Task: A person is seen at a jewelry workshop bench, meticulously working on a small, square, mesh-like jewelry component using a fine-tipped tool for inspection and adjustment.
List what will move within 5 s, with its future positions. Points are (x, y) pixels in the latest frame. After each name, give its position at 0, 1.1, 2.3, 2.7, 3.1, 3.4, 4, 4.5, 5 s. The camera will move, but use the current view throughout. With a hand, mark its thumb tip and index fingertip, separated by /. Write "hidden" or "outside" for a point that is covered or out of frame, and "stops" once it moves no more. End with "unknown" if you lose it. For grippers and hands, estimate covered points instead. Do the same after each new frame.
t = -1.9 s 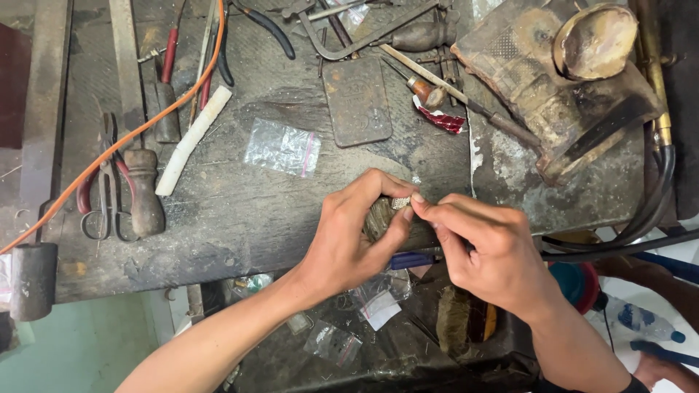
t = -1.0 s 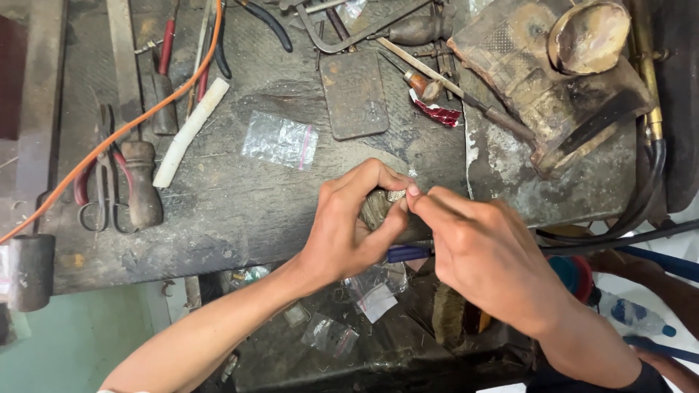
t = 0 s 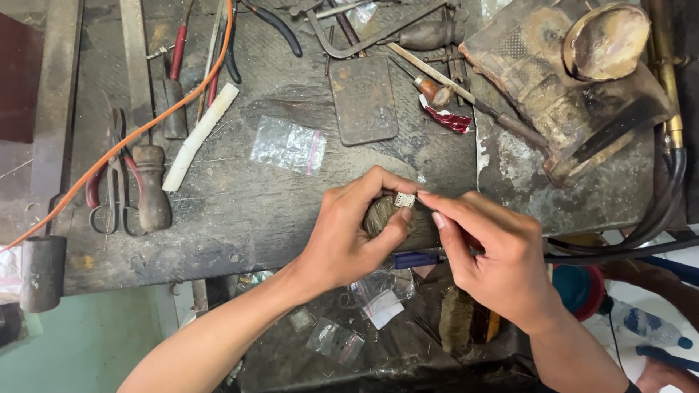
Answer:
right hand: (441, 215)/(423, 195) (441, 223)/(423, 213) (436, 223)/(417, 204) (431, 216)/(419, 194) (431, 214)/(419, 190) (432, 215)/(419, 193) (442, 213)/(428, 196) (441, 223)/(424, 203) (443, 229)/(425, 210)

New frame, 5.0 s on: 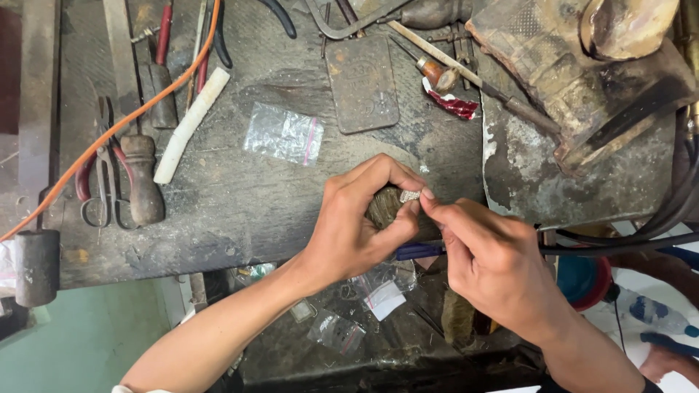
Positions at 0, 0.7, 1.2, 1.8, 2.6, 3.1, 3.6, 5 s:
square mesh-faced silver ring: (410, 195) (409, 196) (398, 178) (406, 179) (410, 191) stops
small wooden-handled awl: (431, 70) (431, 70) (431, 70) (431, 64) (467, 225) (466, 221) stops
red and white wrapper scrap: (450, 104) (450, 104) (450, 104) (425, 99) (443, 104) stops
left hand: (412, 206)/(414, 194) (410, 208)/(414, 198) (403, 189)/(414, 165) (402, 189)/(412, 165) (401, 197)/(395, 197) (402, 195)/(393, 197) (402, 194)/(388, 196) (405, 196)/(394, 198)
right hand: (447, 222)/(428, 203) (440, 233)/(422, 201) (484, 172)/(471, 162) (437, 75)/(433, 44) (432, 215)/(422, 198) (431, 208)/(418, 195) (430, 208)/(411, 197) (430, 206)/(413, 201)

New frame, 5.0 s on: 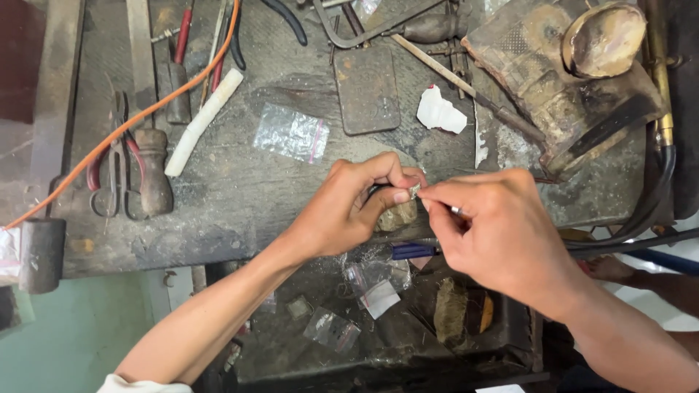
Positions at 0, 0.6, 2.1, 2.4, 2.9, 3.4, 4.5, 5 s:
square mesh-faced silver ring: (414, 191) (414, 192) (479, 160) (478, 167) (479, 176) (475, 179) (391, 151) (388, 149)
small wooden-handled awl: (458, 212) (459, 206) (549, 185) (545, 194) (545, 205) (541, 209) (453, 107) (453, 107)
left hand: (406, 191)/(396, 193) (408, 190)/(396, 194) (476, 179)/(480, 135) (477, 185)/(478, 142) (478, 192)/(474, 153) (472, 189)/(475, 164) (404, 162)/(406, 137) (399, 160)/(391, 120)
right hand: (429, 200)/(413, 197) (429, 199)/(420, 210) (488, 177)/(508, 136) (488, 186)/(504, 146) (486, 193)/(510, 160) (482, 191)/(508, 162) (459, 194)/(450, 174) (476, 158)/(467, 142)

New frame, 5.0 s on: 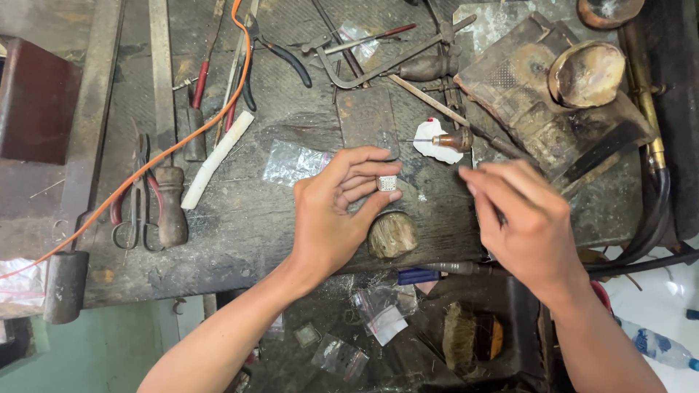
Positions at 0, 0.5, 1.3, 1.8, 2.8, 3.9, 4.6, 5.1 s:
square mesh-faced silver ring: (387, 182) (383, 183) (378, 181) (367, 175) (383, 179) (413, 206) (409, 218) (411, 219)
thin dark metal pointed tool: hidden hidden hidden (413, 160) hidden (438, 213) (443, 210) (471, 262)
left hand: (397, 192)/(388, 156) (394, 192)/(385, 156) (385, 187)/(378, 154) (380, 183)/(365, 149) (395, 189)/(391, 168) (424, 223)/(426, 194) (402, 231)/(419, 203) (407, 232)/(416, 208)
right hand: (472, 186)/(462, 173) (468, 197)/(468, 185) (456, 187)/(447, 170) (413, 142)/(396, 136) (450, 221)/(434, 202) (447, 223)/(437, 205) (453, 216)/(443, 202) (450, 237)/(433, 217)

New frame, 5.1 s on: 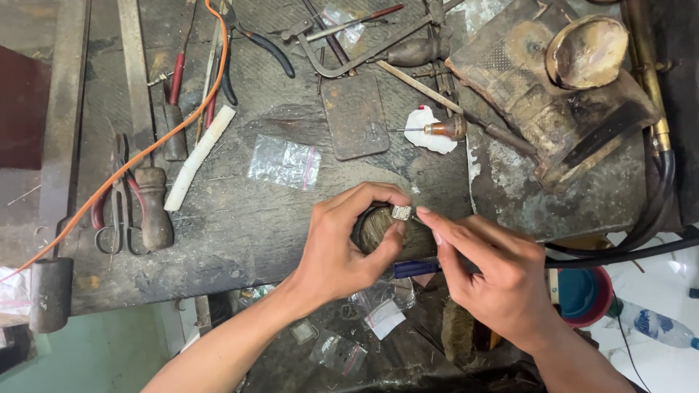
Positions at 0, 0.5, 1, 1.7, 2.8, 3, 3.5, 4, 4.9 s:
square mesh-faced silver ring: (401, 213) (400, 213) (400, 213) (399, 212) (402, 207) (420, 198) (475, 202) (477, 206) (392, 209)
thin dark metal pointed tool: (463, 257) (460, 259) (459, 259) hidden (475, 243) (508, 237) (545, 207) (551, 209) (451, 263)
left hand: (397, 227)/(406, 201) (406, 225)/(403, 205) (403, 225)/(403, 206) (401, 223)/(407, 207) (404, 215)/(406, 194) (425, 212)/(423, 182) (478, 223)/(479, 181) (480, 233)/(477, 181) (395, 222)/(386, 214)
right hand: (443, 229)/(423, 210) (438, 230)/(415, 211) (439, 232)/(415, 210) (435, 240)/(413, 215) (443, 220)/(415, 198) (458, 209)/(442, 188) (501, 204)/(509, 185) (501, 207)/(505, 188) (415, 240)/(403, 216)

